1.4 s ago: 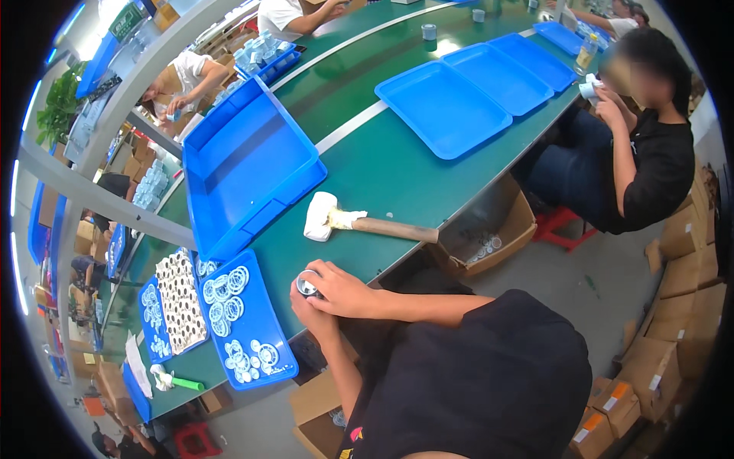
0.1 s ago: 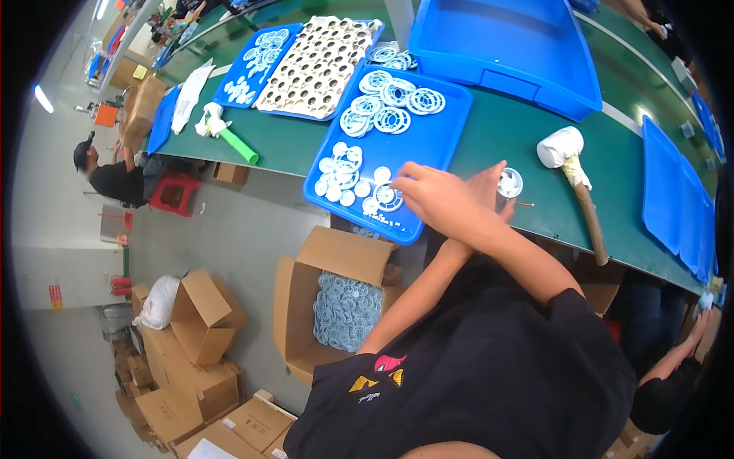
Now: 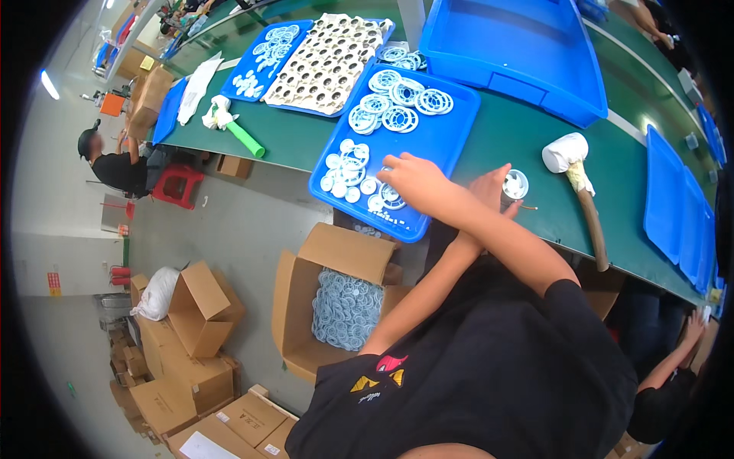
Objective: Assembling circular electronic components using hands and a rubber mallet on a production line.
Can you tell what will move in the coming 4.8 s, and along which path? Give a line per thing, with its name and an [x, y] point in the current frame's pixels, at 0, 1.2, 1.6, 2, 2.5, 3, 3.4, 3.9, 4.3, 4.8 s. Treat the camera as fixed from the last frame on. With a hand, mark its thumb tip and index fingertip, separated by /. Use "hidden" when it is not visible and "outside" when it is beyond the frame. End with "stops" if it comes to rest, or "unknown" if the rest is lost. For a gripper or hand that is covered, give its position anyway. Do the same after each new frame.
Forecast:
cylindrical fan housing with wire: [514, 186] [510, 188] [528, 201] [526, 201] [526, 199] [529, 204] [507, 200] [510, 194] [522, 196] [527, 199]
pale blue slotted plastic ring: [391, 193] [513, 185] [530, 198] [527, 198] [527, 195] [531, 200] [524, 195] [515, 189] hidden hidden
small white round cap: hidden [532, 182] [548, 191] [536, 197] [534, 195] [531, 198] [524, 194] [515, 188] [525, 189] [529, 192]
pale blue spoked plastic ring: [436, 101] [436, 101] [436, 101] [436, 101] [436, 101] [427, 97] [474, 122] [546, 172] [546, 193] [533, 193]
left hand: [518, 203]/[507, 164] [518, 174]/[505, 166] [522, 211]/[515, 178] [526, 216]/[526, 183] [527, 214]/[520, 180] [533, 215]/[521, 183] [527, 205]/[509, 172] [527, 204]/[510, 169] [524, 209]/[513, 175] [523, 209]/[518, 177]
right hand: [398, 185]/[385, 176] [532, 190]/[537, 185] [544, 202]/[553, 189] [535, 209]/[543, 197] [537, 200]/[542, 189] [432, 113]/[432, 103] [425, 118]/[432, 83] [527, 184]/[544, 157] [530, 205]/[552, 176] [522, 209]/[539, 179]

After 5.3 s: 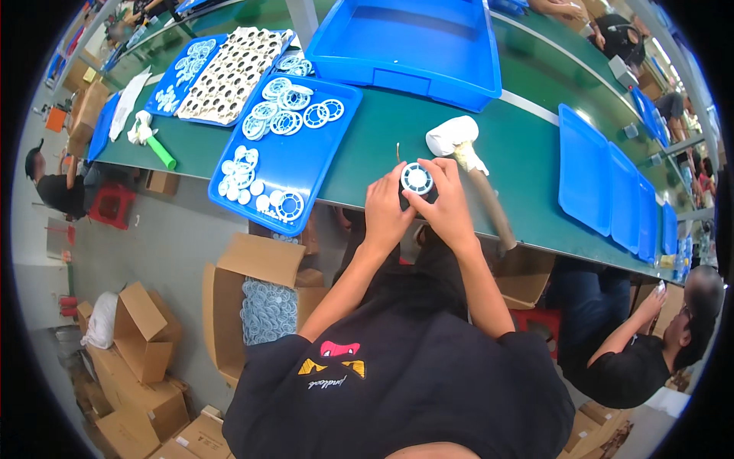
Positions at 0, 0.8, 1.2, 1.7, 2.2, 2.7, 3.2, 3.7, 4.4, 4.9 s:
cylindrical fan housing with wire: [415, 184] [418, 180] [420, 180] [423, 178] [425, 175] [426, 175] [421, 174] [431, 174] [430, 174] [423, 171]
small white round cap: [416, 178] [421, 175] [424, 176] [425, 175] [428, 170] [428, 171] [423, 169] [433, 170] [432, 171] [419, 163]
pale blue spoked plastic ring: [416, 178] [419, 176] [422, 176] [424, 175] [428, 170] [428, 171] [424, 171] [436, 171] [435, 172] [423, 165]
white-wrapped mallet with wooden handle: [467, 157] [480, 152] [503, 183] [474, 195] [468, 196] [484, 186] [456, 175] [474, 170] [467, 166] [476, 176]
left hand: [418, 197]/[405, 164] [432, 194]/[412, 163] [432, 195]/[416, 162] [430, 193]/[407, 156] [434, 188]/[411, 150] [433, 187]/[411, 148] [425, 184]/[408, 143] [425, 179]/[418, 140] [437, 190]/[419, 142] [428, 178]/[416, 144]
right hand: [408, 195]/[421, 164] [485, 169]/[487, 175] [508, 193]/[482, 202] [474, 205]/[464, 220] [465, 206]/[457, 218] [478, 193]/[465, 208] [458, 189]/[457, 208] [482, 179]/[469, 200] [468, 184]/[473, 202] [476, 201]/[491, 197]

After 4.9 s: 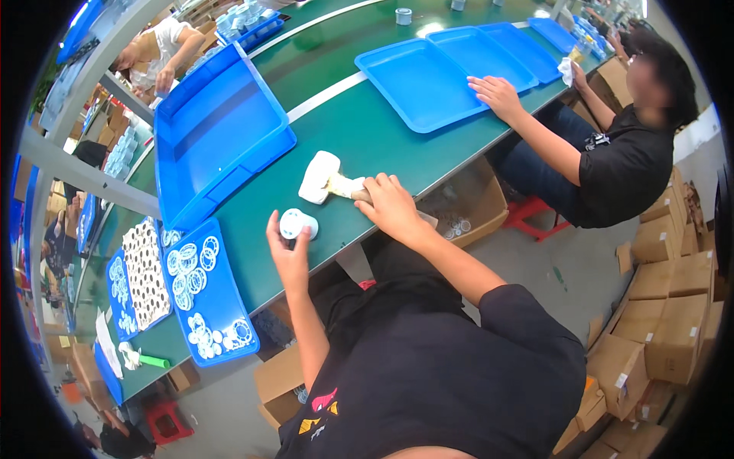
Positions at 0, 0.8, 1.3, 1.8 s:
cylindrical fan housing with wire: [298, 225] [314, 226] [308, 231] [315, 221]
left hand: [304, 227]/[279, 211] [284, 228]/[307, 211] [285, 230]/[305, 212] [288, 223]/[306, 206]
right hand: [358, 204]/[367, 188] [331, 247]/[321, 224] [325, 243]/[323, 231] [329, 233]/[332, 232]

